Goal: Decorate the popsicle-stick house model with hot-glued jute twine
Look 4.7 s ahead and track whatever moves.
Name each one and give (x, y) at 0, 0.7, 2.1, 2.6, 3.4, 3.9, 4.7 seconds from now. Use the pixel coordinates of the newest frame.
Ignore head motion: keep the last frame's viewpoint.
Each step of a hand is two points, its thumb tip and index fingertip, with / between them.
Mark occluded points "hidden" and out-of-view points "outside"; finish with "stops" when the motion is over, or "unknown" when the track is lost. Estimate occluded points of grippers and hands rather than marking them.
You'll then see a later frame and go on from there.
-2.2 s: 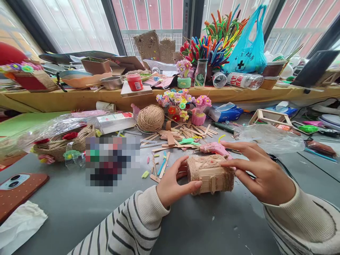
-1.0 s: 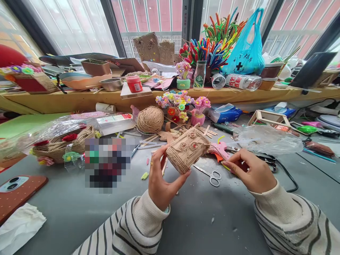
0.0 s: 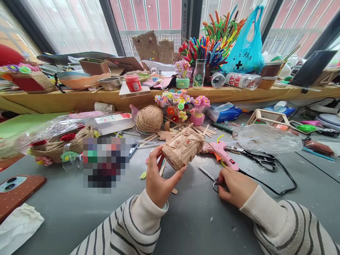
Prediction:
popsicle-stick house model with twine: (183, 148) (181, 148) (191, 153) stops
small silver scissors: (211, 178) (218, 171) (220, 172) (222, 170) (223, 171) (222, 170) (221, 169)
left hand: (184, 166)/(166, 146) (182, 166)/(163, 145) (188, 174)/(172, 148) stops
right hand: (222, 185)/(220, 184) (211, 181)/(225, 186) (212, 183)/(227, 187) (212, 180)/(231, 186) (213, 180)/(232, 186) (214, 180)/(234, 186) (214, 176)/(231, 186)

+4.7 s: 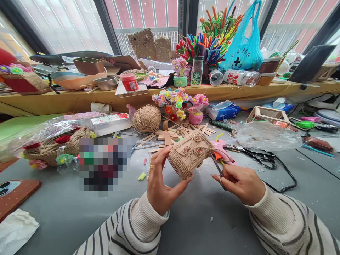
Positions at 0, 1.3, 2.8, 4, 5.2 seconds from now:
popsicle-stick house model with twine: (190, 154) (191, 155) (191, 156) (175, 146) (175, 145)
small silver scissors: (219, 171) (221, 171) (222, 170) (206, 185) (193, 171)
loose strand of jute twine: hidden hidden hidden (197, 191) (210, 171)
left hand: (187, 175)/(171, 149) (188, 177)/(173, 150) (188, 177)/(173, 151) (171, 156)/(159, 146) (173, 162)/(155, 146)
right hand: (214, 176)/(231, 186) (214, 180)/(233, 188) (220, 178)/(234, 189) (210, 192)/(211, 190) (229, 152)/(227, 155)

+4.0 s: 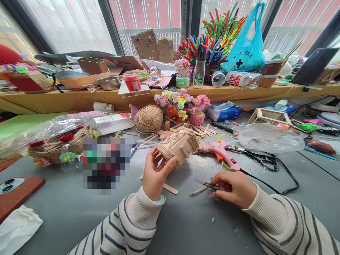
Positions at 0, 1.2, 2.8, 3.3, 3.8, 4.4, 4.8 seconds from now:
small silver scissors: (208, 185) (195, 174) stops
pink hot glue gun: (220, 151) (220, 151) (220, 151) (220, 151) (220, 151) (220, 149) (233, 133)
loose strand of jute twine: (199, 191) (212, 171) stops
right hand: (211, 192)/(213, 190) (231, 153)/(229, 155) unknown

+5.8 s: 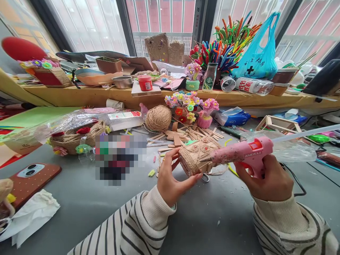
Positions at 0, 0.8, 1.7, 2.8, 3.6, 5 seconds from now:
pink hot glue gun: (249, 154) (246, 154) (247, 155) (252, 153) (253, 153) (255, 152)
right hand: (236, 158)/(249, 161) (233, 160)/(249, 168) (238, 159)/(250, 169) (242, 158)/(256, 170) stops

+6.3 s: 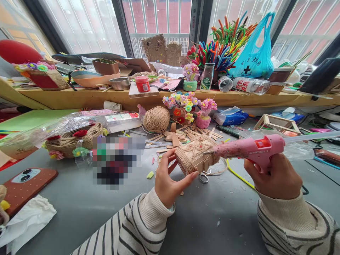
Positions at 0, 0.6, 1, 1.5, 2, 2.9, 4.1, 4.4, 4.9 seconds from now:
pink hot glue gun: (257, 149) (259, 149) (261, 148) (263, 148) (264, 147) stops
right hand: (247, 156)/(260, 168) (252, 154)/(263, 166) (251, 154)/(263, 163) (253, 153)/(264, 163) (253, 153)/(265, 163) (257, 153)/(268, 165) (255, 153)/(266, 151) (253, 153)/(264, 152) (256, 153)/(263, 151)

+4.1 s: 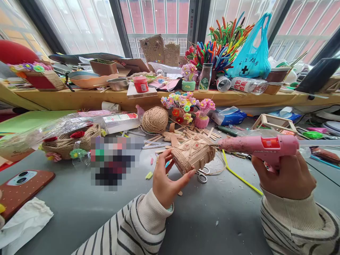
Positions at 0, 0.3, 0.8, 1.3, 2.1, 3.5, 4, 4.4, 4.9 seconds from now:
popsicle-stick house model with twine: (193, 155) (193, 155) (193, 154) (193, 154) (193, 155) (182, 146) stops
pink hot glue gun: (267, 147) (265, 147) (265, 147) (264, 147) (259, 151) (238, 150) (239, 148) (240, 147) (233, 151)
left hand: (193, 170)/(175, 150) (193, 171)/(175, 150) (193, 170)/(175, 151) (193, 171)/(175, 151) (193, 169)/(175, 150) (171, 149)/(171, 148) (171, 149)/(170, 147) stops
right hand: (254, 152)/(264, 150) (252, 152)/(263, 151) (255, 152)/(262, 150) (255, 152)/(261, 150) (254, 155)/(259, 154) (235, 154)/(242, 155) (238, 152)/(245, 153) (238, 151)/(247, 151) (229, 156)/(237, 155)

